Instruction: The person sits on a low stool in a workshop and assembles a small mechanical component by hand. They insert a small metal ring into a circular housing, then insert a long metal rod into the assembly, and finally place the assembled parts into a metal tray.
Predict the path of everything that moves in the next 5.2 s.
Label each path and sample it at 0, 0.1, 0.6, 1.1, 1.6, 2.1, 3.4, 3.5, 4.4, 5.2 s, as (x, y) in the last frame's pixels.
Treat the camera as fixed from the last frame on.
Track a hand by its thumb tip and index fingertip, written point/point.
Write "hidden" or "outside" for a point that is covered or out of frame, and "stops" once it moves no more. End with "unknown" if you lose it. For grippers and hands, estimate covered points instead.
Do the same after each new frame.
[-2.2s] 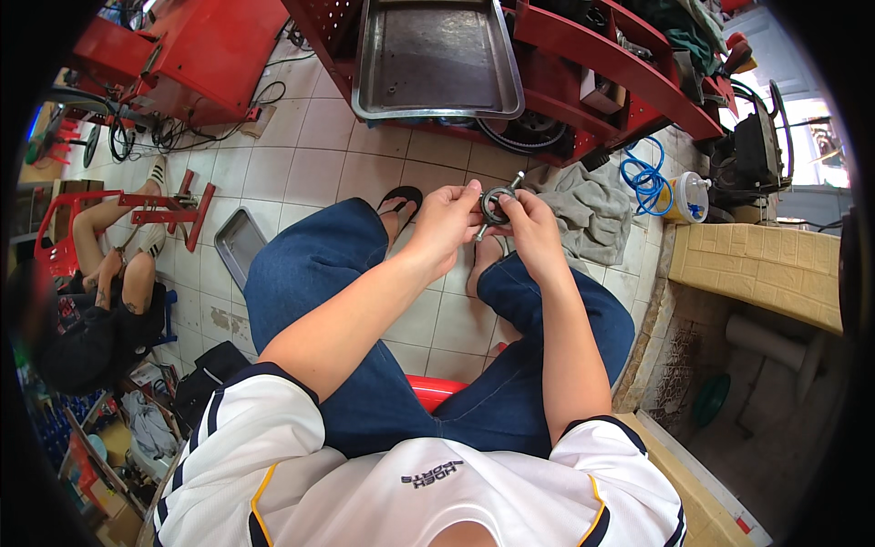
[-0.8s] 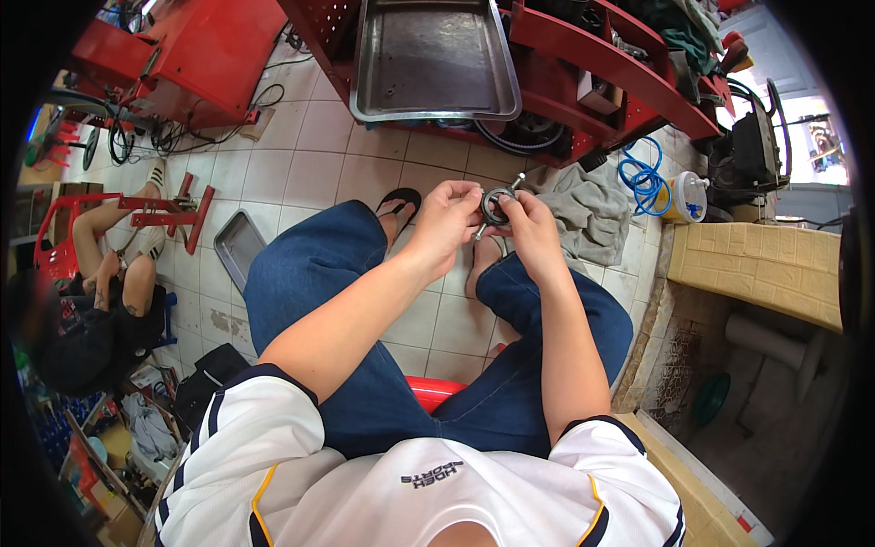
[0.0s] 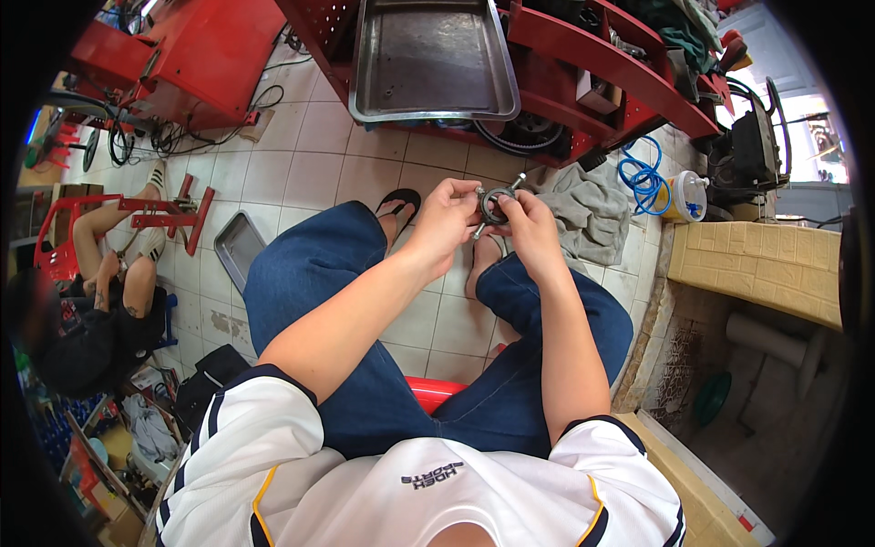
metal ring housing with protruding bolts: (496, 206) (496, 206) (497, 206) (495, 207) (496, 207) (495, 200) (490, 198) (489, 198) (486, 198) (491, 188)
left hand: (473, 184)/(476, 191) (472, 182)/(477, 189) (474, 182)/(480, 189) (475, 188)/(481, 192) (474, 184)/(478, 189) (472, 180)/(478, 186) (472, 174)/(479, 182) (472, 175)/(479, 182) (476, 170)/(483, 171) (486, 178)/(484, 163)

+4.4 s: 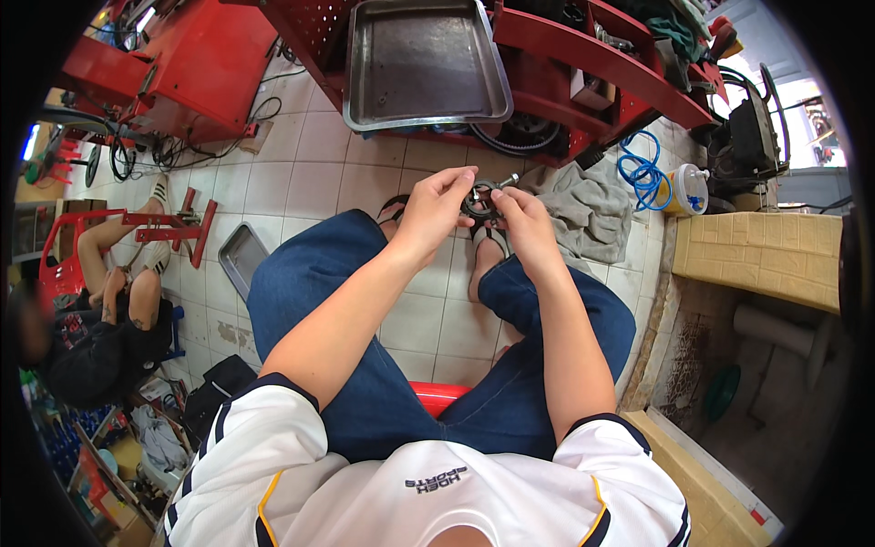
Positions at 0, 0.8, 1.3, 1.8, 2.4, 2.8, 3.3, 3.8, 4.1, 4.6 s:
metal ring housing with protruding bolts: (483, 200) (487, 190) (477, 176) (472, 177) (476, 189) (480, 203) (476, 201) (480, 200) stops
left hand: (471, 173)/(479, 174) (481, 180)/(478, 165) (469, 170)/(466, 150) (463, 167)/(464, 152) (468, 177)/(470, 163) (471, 190)/(467, 172) (458, 180)/(462, 186) stops
right hand: (495, 190)/(483, 206) (497, 201)/(492, 197) (480, 204)/(488, 183) (479, 207)/(489, 184) (490, 193)/(486, 196) (481, 197)/(479, 202) (478, 199)/(473, 202) (485, 193)/(482, 201) (484, 194)/(482, 202) (478, 199)/(476, 200)

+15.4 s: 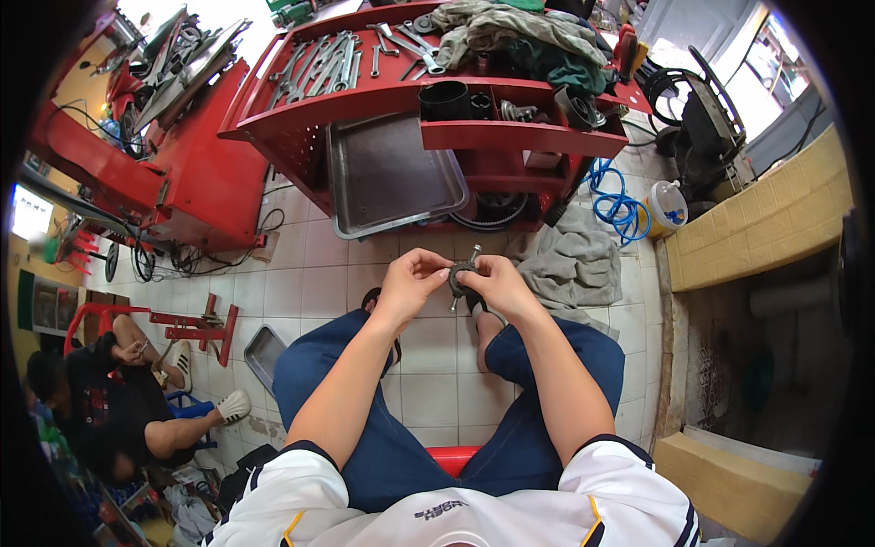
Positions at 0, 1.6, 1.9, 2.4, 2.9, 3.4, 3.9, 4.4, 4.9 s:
metal ring housing with protruding bolts: (462, 278) (465, 278) (466, 278) (460, 275) (454, 278) (455, 277) (458, 277) (449, 273) (438, 265)
left hand: (447, 273)/(445, 264) (449, 269)/(446, 262) (445, 270)/(442, 264) (438, 264)/(432, 261) (433, 258)/(427, 255) (432, 249)/(427, 248) (440, 260)/(449, 260) (429, 253)/(438, 257) (412, 245)/(423, 248)
right hand: (460, 279)/(462, 281) (460, 275)/(467, 282) (457, 281)/(466, 283) (459, 278)/(460, 277) (457, 275)/(458, 275) (459, 275)/(461, 277) (462, 276)/(458, 273) (448, 280)/(455, 273) (448, 278)/(450, 254)

